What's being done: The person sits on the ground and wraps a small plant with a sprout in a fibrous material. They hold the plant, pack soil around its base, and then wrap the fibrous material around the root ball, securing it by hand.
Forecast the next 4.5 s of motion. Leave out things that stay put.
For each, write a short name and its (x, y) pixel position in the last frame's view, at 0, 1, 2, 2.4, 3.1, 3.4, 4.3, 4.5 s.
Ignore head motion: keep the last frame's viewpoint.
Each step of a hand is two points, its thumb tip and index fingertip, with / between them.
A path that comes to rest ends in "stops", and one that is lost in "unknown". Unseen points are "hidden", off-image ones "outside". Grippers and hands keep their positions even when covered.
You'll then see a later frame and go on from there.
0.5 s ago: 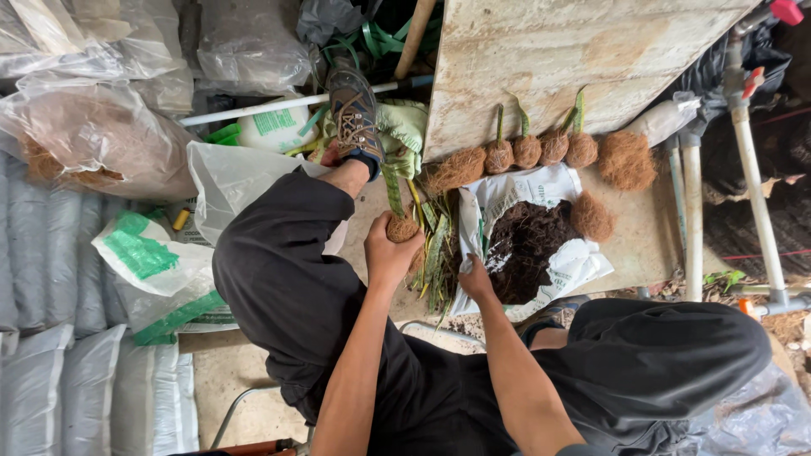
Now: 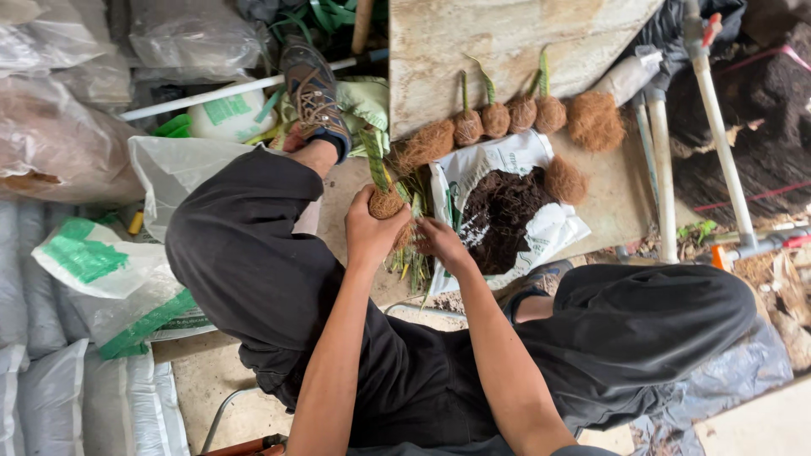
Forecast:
snake plant cutting with fiber-wrapped root ball: (385, 203) (384, 214) (386, 211) (411, 180) (454, 181) (468, 188) (516, 180) (526, 191)
left hand: (406, 206)/(391, 194) (399, 200)/(394, 197) (385, 188)/(390, 190) (409, 142)/(415, 158) (464, 147)/(466, 158) (473, 151)/(475, 168) (537, 174)/(516, 169) (543, 175)/(526, 171)
right hand: (420, 219)/(416, 219) (367, 244)/(397, 204) (372, 236)/(398, 204) (412, 213)/(420, 159) (433, 205)/(445, 181) (450, 200)/(478, 187) (494, 207)/(511, 181) (511, 218)/(530, 185)

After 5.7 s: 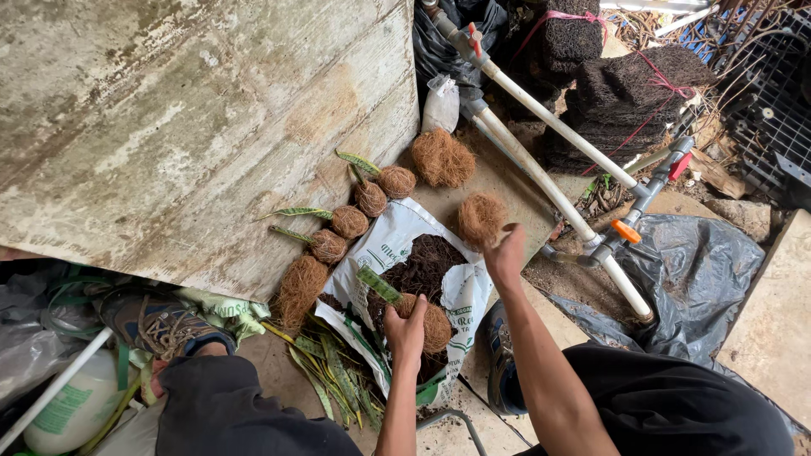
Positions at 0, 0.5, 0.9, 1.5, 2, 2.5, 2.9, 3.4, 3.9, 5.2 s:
snake plant cutting with fiber-wrapped root ball: (423, 319) (426, 322) (427, 330) (434, 321) (389, 342) (368, 391) (387, 394) (403, 390) (395, 393) (450, 388)
small clump of brown coconut fiber: (482, 218) (490, 192) stops
small spool of white thread: hidden (475, 237) (474, 247) (452, 226) (395, 315) (391, 339) (403, 368) (399, 373) (398, 350) (471, 354)
left hand: (424, 297)/(387, 308) (424, 297)/(388, 308) (428, 304)/(389, 313) (421, 293)/(422, 286) (409, 344)/(377, 295) (391, 408)/(345, 353) (401, 393)/(364, 363) (379, 372)/(380, 350) (382, 374)/(370, 364) (455, 367)/(440, 356)
right hand: (485, 237)/(504, 229) (469, 239)/(480, 221) (472, 250)/(483, 245) (463, 239)/(451, 211) (413, 341)/(385, 279) (393, 363)/(384, 320) (404, 384)/(391, 347) (397, 396)/(386, 357) (396, 364)/(387, 330) (460, 388)/(454, 371)

